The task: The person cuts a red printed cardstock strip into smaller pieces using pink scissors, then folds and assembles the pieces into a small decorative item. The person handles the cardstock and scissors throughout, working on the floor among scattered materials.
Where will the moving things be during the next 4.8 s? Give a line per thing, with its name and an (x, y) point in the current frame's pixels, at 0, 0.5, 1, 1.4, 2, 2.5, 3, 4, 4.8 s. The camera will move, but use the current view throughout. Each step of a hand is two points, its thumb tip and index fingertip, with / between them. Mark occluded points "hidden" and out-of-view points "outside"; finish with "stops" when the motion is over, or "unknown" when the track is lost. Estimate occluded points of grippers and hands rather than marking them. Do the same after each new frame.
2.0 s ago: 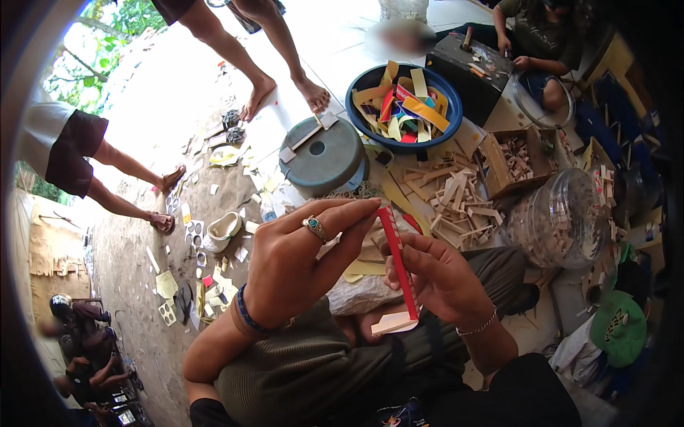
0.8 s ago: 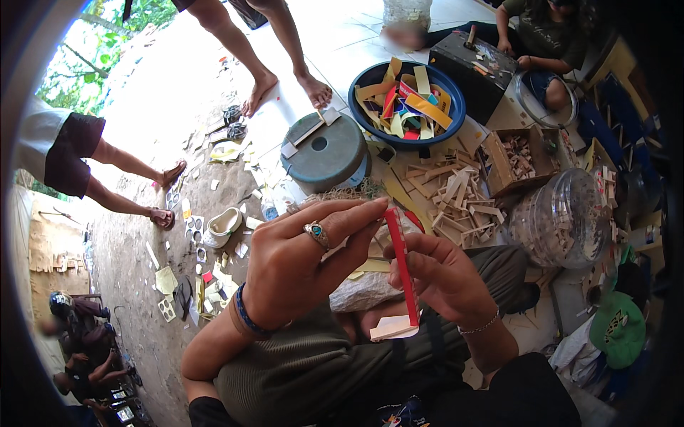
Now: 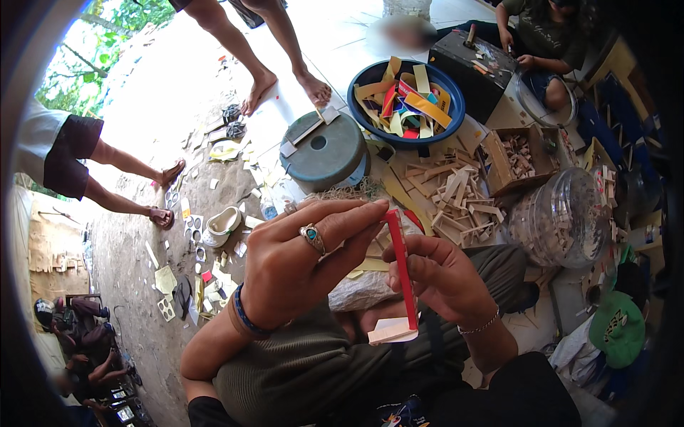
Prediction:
red BISMILLAH strip on a wooden frame: (403, 269) (403, 265) (422, 214) (423, 196) (429, 191) (438, 198) (453, 188) (425, 196) (432, 204)
left hand: (366, 230)/(385, 202) (364, 232)/(383, 199) (394, 287)/(402, 243) (384, 271)/(385, 251) (388, 263)/(388, 246) (395, 258)/(399, 247) (384, 244)/(393, 230) (379, 280)/(372, 249) (384, 275)/(377, 254)
right hand: (411, 260)/(382, 245) (416, 257)/(384, 242) (437, 197)/(416, 189) (442, 190)/(420, 176) (420, 226)/(413, 189) (427, 234)/(422, 196) (455, 214)/(442, 184) (415, 235)/(417, 197) (420, 254)/(426, 209)

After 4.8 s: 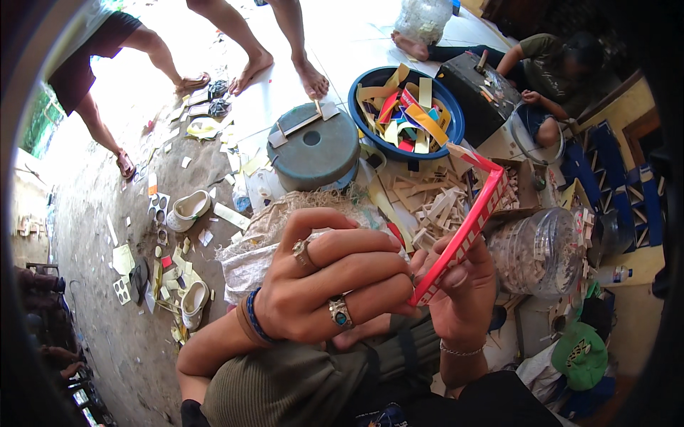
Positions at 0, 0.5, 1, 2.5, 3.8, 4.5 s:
red BISMILLAH strip on a wooden frame: (463, 237) (453, 233) (447, 226) (419, 227) (382, 206) (392, 206)
left hand: (401, 304)/(405, 284) (405, 308)/(410, 279) (392, 312)/(410, 295) (378, 282)/(375, 256) (353, 264)/(356, 250) (362, 266)/(364, 253)
right hand: (443, 286)/(450, 238) (446, 274)/(437, 231) (451, 257)/(428, 222) (418, 245)/(411, 222) (384, 229)/(375, 216) (393, 227)/(385, 218)

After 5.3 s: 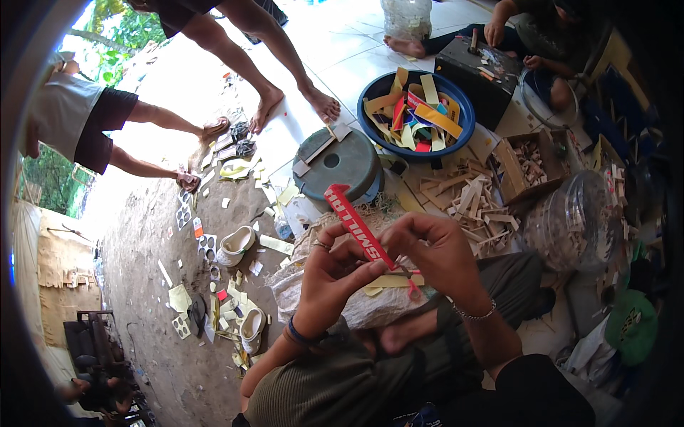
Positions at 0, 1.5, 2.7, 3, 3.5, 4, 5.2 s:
red BISMILLAH strip on a wooden frame: (359, 228) (354, 255) (370, 229) (285, 235) (280, 240) (371, 252) (395, 268)
left hand: (375, 265)/(360, 227) (379, 291)/(364, 254) (377, 260)/(380, 228) (291, 243)/(297, 232) (272, 252)/(287, 230) (352, 258)/(365, 244) (372, 282)/(373, 248)
right hand: (385, 236)/(381, 232) (393, 298)/(397, 273) (389, 280)/(399, 255) (322, 389)/(255, 300) (251, 397)/(230, 384) (429, 290)/(426, 274) (412, 285)/(401, 252)

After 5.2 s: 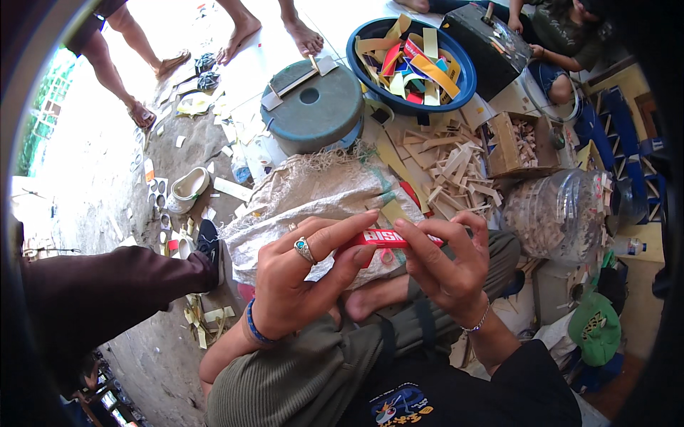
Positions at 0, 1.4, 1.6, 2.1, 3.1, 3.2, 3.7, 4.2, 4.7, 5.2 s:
red BISMILLAH strip on a wooden frame: (393, 237) (361, 215) (370, 222) (394, 232) (411, 212) (411, 211) (415, 221) stops
red-handled craft knife: (407, 190) (407, 190) (399, 188) (447, 188) (390, 227) stops
left hand: (362, 252)/(373, 210) (306, 213)/(306, 182) (319, 217)/(311, 197) (342, 216)/(338, 202) (356, 212)/(353, 199) (356, 212)/(354, 199) (361, 215)/(358, 203) (362, 215)/(360, 204) (365, 220)/(362, 209) (365, 222)/(361, 211)
right hand: (404, 257)/(402, 217) (427, 216)/(426, 205) (404, 195)/(405, 189) (440, 189)/(437, 193) (379, 241)/(388, 221) (379, 241)/(388, 221) (378, 239)/(388, 220) (383, 237)/(392, 218) (383, 236)/(391, 217) (377, 237)/(388, 214)

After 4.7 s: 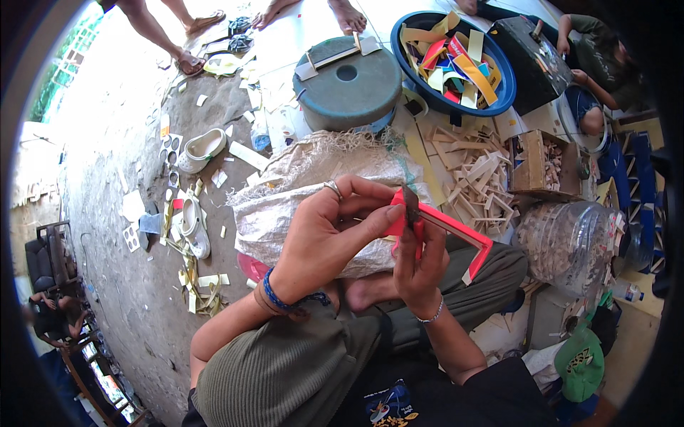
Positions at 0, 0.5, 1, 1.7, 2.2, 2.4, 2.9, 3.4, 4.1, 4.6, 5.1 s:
red BISMILLAH strip on a wooden frame: (446, 220) (447, 221) (447, 222) (443, 226) (420, 201) (423, 202) (418, 213) (353, 197) (331, 210) (332, 230) (347, 260)
red-handled craft knife: (415, 222) (414, 220) (413, 223) (415, 227) (449, 205) (448, 202) hidden hidden (469, 230) stops
left hand: (392, 210)/(389, 198) (392, 213)/(387, 200) (393, 214)/(389, 199) (395, 218)/(392, 200) (366, 198)/(361, 176) (366, 199)/(363, 178) (371, 202)/(369, 185) (368, 191)/(343, 147) (356, 198)/(319, 137) (339, 195)/(301, 144) (349, 209)/(314, 156)
right hand: (403, 230)/(414, 212) (397, 230)/(412, 209) (394, 234)/(410, 215) (398, 237)/(411, 219) (450, 221)/(454, 211) (446, 208)/(450, 199) (460, 198)/(431, 213) (416, 209)/(401, 209) (371, 197)/(371, 192) (369, 214)/(386, 190) (378, 213)/(390, 187)

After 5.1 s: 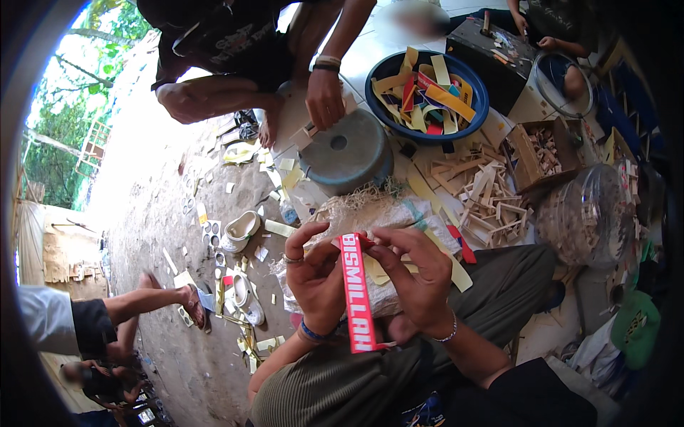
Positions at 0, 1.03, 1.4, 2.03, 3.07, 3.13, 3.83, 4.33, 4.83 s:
red BISMILLAH strip on a wooden frame: (357, 294) (424, 241) (424, 242) (407, 229) (406, 262) (406, 262) (397, 263) (385, 259) (372, 270)
left hand: (351, 256)/(317, 223) (363, 261)/(364, 235) (367, 268)/(367, 248) (369, 260)/(350, 227) (384, 287)/(375, 264) (385, 287)/(376, 263) (382, 290)/(364, 256) (368, 270)/(344, 228) (353, 261)/(320, 223)
right hand: (373, 253)/(375, 232) (382, 259)/(367, 255) (379, 266)/(365, 263) (386, 278)/(389, 261) (403, 288)/(412, 264) (403, 289)/(413, 267) (399, 311)/(406, 267) (388, 277)/(394, 238) (436, 251)/(438, 245)

